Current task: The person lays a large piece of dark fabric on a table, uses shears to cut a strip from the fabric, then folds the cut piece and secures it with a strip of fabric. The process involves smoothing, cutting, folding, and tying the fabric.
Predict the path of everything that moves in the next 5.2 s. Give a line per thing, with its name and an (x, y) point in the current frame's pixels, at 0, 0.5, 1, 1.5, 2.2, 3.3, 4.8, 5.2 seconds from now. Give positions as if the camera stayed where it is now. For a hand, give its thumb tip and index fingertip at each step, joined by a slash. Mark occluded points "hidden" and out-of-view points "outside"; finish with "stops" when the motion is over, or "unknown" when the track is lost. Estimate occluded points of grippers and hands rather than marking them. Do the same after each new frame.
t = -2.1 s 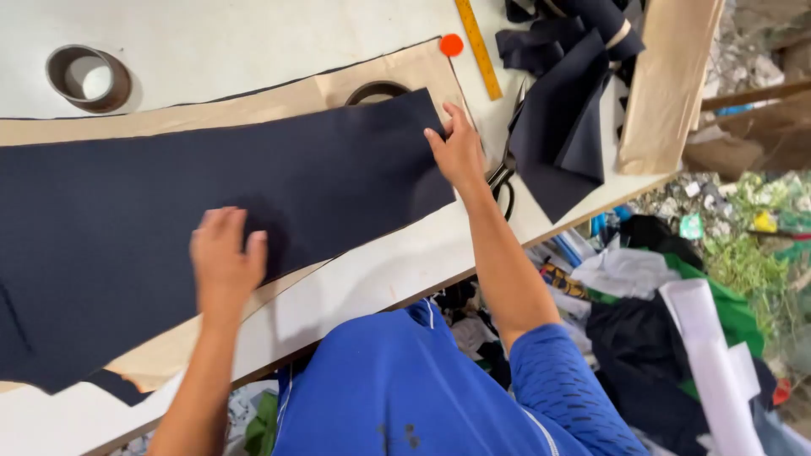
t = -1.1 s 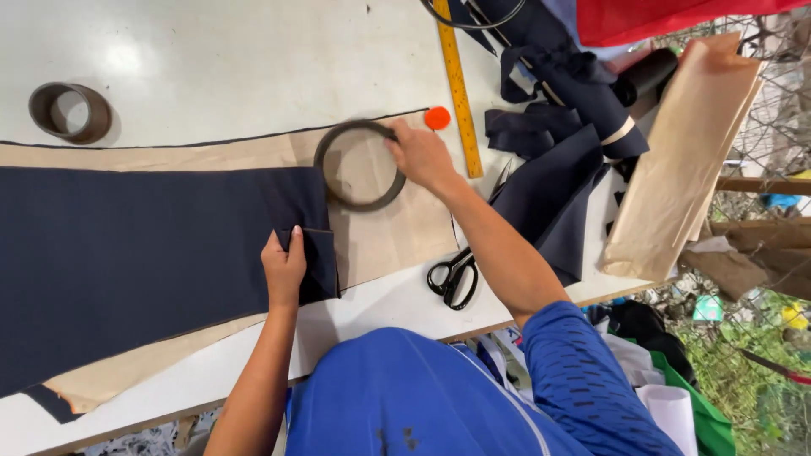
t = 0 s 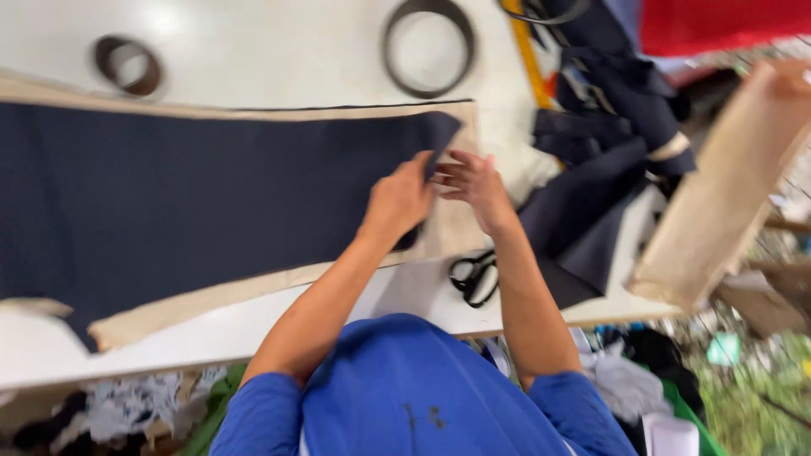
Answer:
navy trouser-leg panel: (177, 196) (230, 210) (208, 209) (189, 207) (147, 226) (323, 222) (249, 210) (249, 210)
tan paper trouser pattern: (203, 299) (203, 299) (143, 345) (131, 350) (151, 340) (339, 320) (330, 309) (330, 309)
left hand: (432, 186)/(431, 154) (229, 230)/(207, 203) outside outside outside (171, 210)/(118, 191) outside outside
right hand: (491, 153)/(449, 153) (466, 178)/(495, 152) (496, 181)/(529, 166) (496, 181)/(520, 162) (468, 184)/(513, 185) unknown

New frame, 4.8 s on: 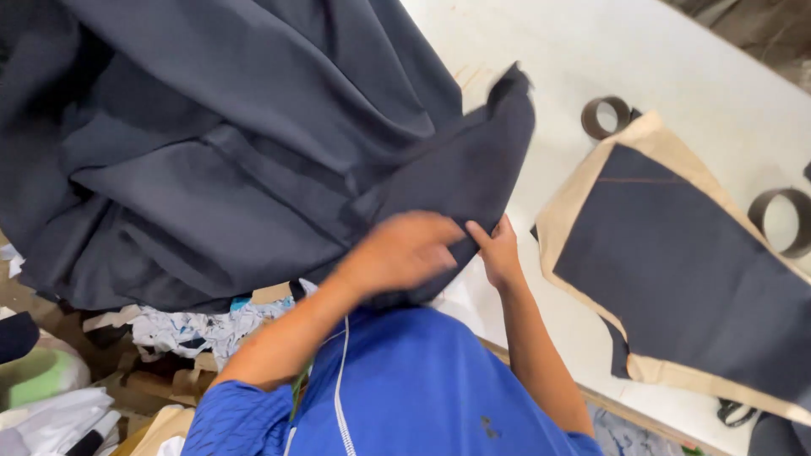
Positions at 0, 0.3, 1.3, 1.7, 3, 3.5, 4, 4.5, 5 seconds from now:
large dark fabric sheet: (241, 146) (288, 165) (265, 165) (229, 135) (440, 332) (411, 160) (399, 92) (434, 146) (467, 145)
left hand: (440, 255)/(451, 234) (356, 265)/(344, 237) (117, 190)/(119, 231) (362, 44)/(359, 15) unknown
right hand: (478, 219)/(486, 205) (502, 263)/(505, 243) (531, 317)/(518, 303) (462, 177)/(470, 160) (705, 405)/(736, 370) unknown

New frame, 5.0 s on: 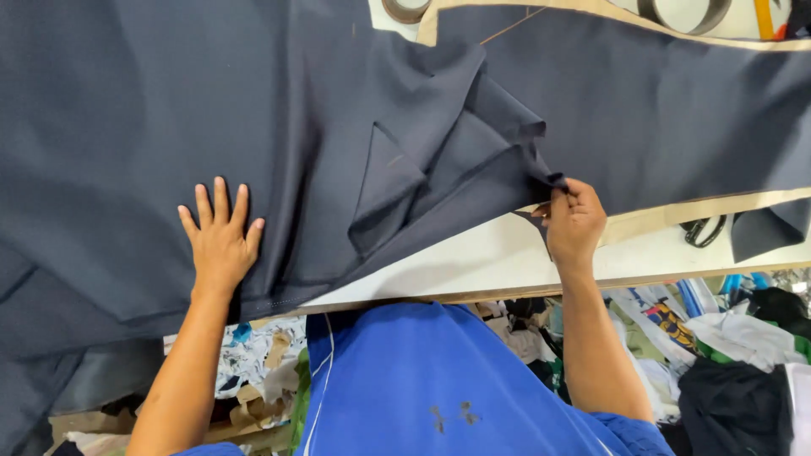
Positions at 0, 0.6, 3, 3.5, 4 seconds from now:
large dark fabric sheet: (241, 146) (201, 146) (260, 110) (261, 141) (261, 141)
left hand: (261, 220)/(244, 188) (261, 223)/(247, 190) outside (435, 193)/(442, 179) (516, 271)/(517, 252)
right hand: (560, 188)/(556, 184) (399, 169)/(402, 164) (361, 214)/(391, 183) (594, 271)/(607, 267) (691, 217)/(718, 212)

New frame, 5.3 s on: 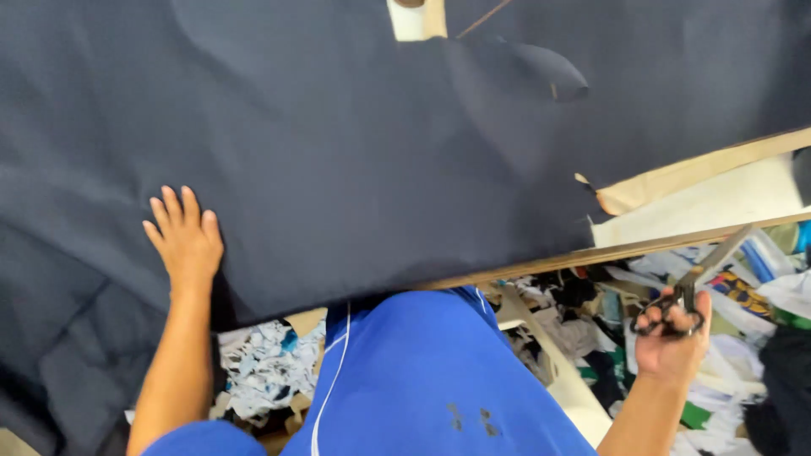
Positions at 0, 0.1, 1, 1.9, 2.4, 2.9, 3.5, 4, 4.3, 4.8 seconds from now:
black tailor's shears: (691, 285) (635, 298) (395, 345) (338, 379) (336, 347) (330, 333) (316, 276) (301, 232) (295, 218) (285, 177)
large dark fabric sheet: (279, 158) (279, 158) (289, 173) (235, 192) (238, 212) (242, 222) (239, 222) (231, 221) stops
left hand: (211, 213)/(185, 188) (209, 218)/(181, 195) (321, 291)/(324, 274) (315, 288)/(313, 283) (307, 305)/(311, 298) (300, 303)/(306, 298) (295, 300)/(307, 293) (295, 294)/(303, 290) (300, 296)/(305, 293) (299, 303)/(303, 301)
right hand: (669, 306)/(701, 289) (615, 313)/(650, 295) (390, 407)/(413, 356) (344, 424)/(351, 366) (330, 385)/(340, 361) (324, 374)/(331, 363) (311, 315)/(318, 311) (300, 270)/(305, 273) (295, 249)/(301, 265) (285, 207)/(292, 223)

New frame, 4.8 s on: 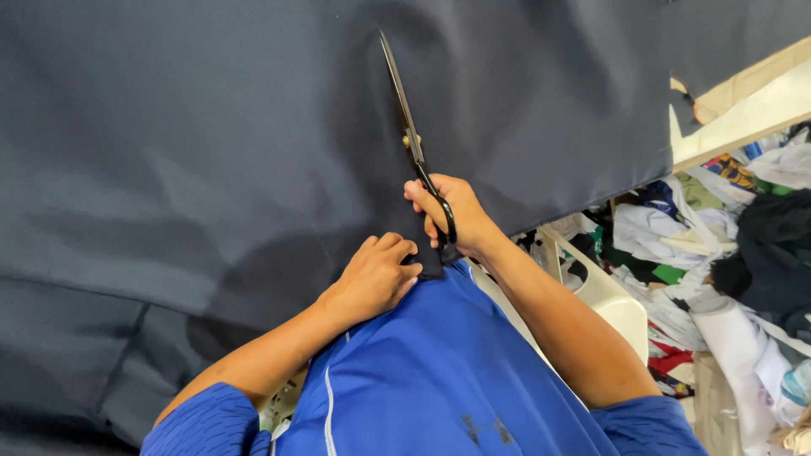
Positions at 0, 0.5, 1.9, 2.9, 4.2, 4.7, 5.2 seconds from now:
black tailor's shears: (412, 142) (410, 128) outside outside outside outside outside
large dark fabric sheet: (215, 171) (200, 155) (162, 128) (139, 111) (111, 87) (102, 75) (96, 73)
left hand: (413, 277)/(414, 274) (413, 267)/(405, 270) (410, 255)/(412, 252) (408, 257)/(397, 268) (393, 257)/(391, 261) (396, 254)/(396, 259) (393, 252)/(388, 261)
right hand: (405, 179)/(409, 195) (408, 167)/(404, 182) (357, 21)/(360, 65) outside outside outside outside

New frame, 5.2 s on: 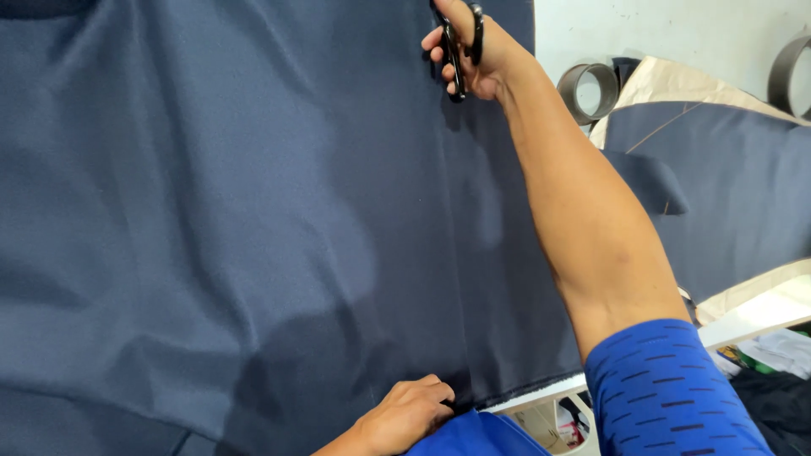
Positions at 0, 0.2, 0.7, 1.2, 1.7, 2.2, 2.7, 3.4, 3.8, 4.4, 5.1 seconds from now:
black tailor's shears: (449, 35) (448, 24) (603, 309) (661, 354) (738, 365) (711, 367) (695, 343) (727, 347) (792, 304) outside outside
large dark fabric sheet: (222, 222) (229, 214) (243, 278) (338, 410) (338, 410) (338, 410) (338, 410) (338, 410) hidden hidden hidden
cut piece of dark fabric: hidden hidden (530, 262) (542, 274) (589, 369) (464, 175) (472, 303) (456, 241) (621, 280) (740, 180) (742, 187)
left hand: (438, 416)/(434, 425) (448, 410)/(447, 418) (112, 434)/(112, 445) (446, 375)/(434, 377) (544, 394)/(536, 375) (443, 242)/(424, 191) (446, 379)/(445, 353) (434, 258)/(397, 228) (564, 303)/(546, 304) (724, 212)/(733, 189) (737, 230)/(750, 197)
right hand: outside/(426, 48) (427, 13)/(429, 54) (586, 348)/(587, 335) (645, 392)/(645, 377) (709, 395)/(704, 393) (684, 397)/(676, 395) (671, 374)/(673, 367) (705, 375)/(703, 371) (779, 319)/(773, 313) outside/(800, 315) outside

